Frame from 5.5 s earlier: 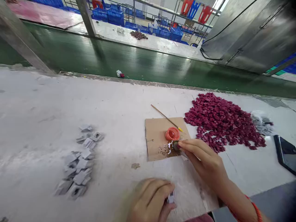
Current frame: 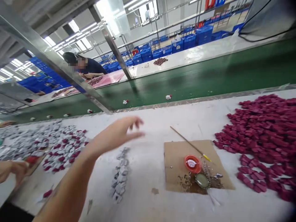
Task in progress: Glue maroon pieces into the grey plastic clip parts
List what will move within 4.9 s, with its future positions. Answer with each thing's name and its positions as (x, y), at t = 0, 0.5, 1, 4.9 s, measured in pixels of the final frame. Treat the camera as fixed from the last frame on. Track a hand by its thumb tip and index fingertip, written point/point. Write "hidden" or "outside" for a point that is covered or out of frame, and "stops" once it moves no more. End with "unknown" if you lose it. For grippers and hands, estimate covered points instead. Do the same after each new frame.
grey plastic clip part: hidden (123, 186) hidden (137, 110)
maroon plastic piece: hidden hidden (202, 178) (140, 110)
left hand: (145, 132)/(145, 126) (121, 198)/(120, 204) unknown

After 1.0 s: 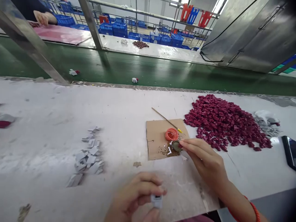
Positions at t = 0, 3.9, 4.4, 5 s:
maroon plastic piece: (180, 143) (125, 81) stops
maroon plastic piece: hidden (180, 144) (186, 154) (166, 184)
right hand: (189, 149)/(180, 145) (185, 147)/(179, 143) (189, 158)/(188, 153) (180, 197)/(169, 191)

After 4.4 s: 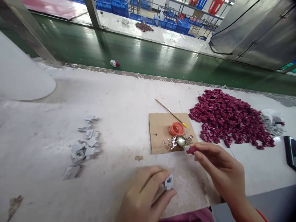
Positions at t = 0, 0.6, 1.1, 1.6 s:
grey plastic clip part: (168, 182) (165, 181) (164, 173) (166, 174)
maroon plastic piece: (192, 150) (170, 180) (175, 177) (169, 174)
left hand: (168, 190)/(169, 176) (164, 187)/(174, 169) (159, 178)/(168, 166) (155, 178)/(171, 167)
right hand: (195, 155)/(195, 149) (184, 193)/(175, 189) (187, 185)/(179, 181) (182, 184)/(172, 180)

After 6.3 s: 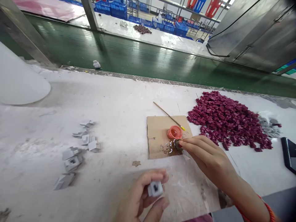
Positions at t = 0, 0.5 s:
maroon plastic piece: (179, 144) (186, 176)
right hand: (189, 149)/(180, 144) (191, 181)/(189, 176)

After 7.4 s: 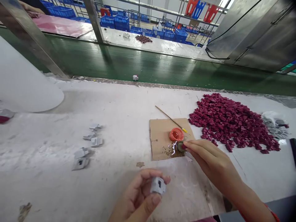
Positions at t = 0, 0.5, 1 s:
maroon plastic piece: (185, 146) (185, 178) (171, 181)
right hand: (192, 151)/(184, 146) (191, 182)/(188, 175) (181, 193)/(173, 183)

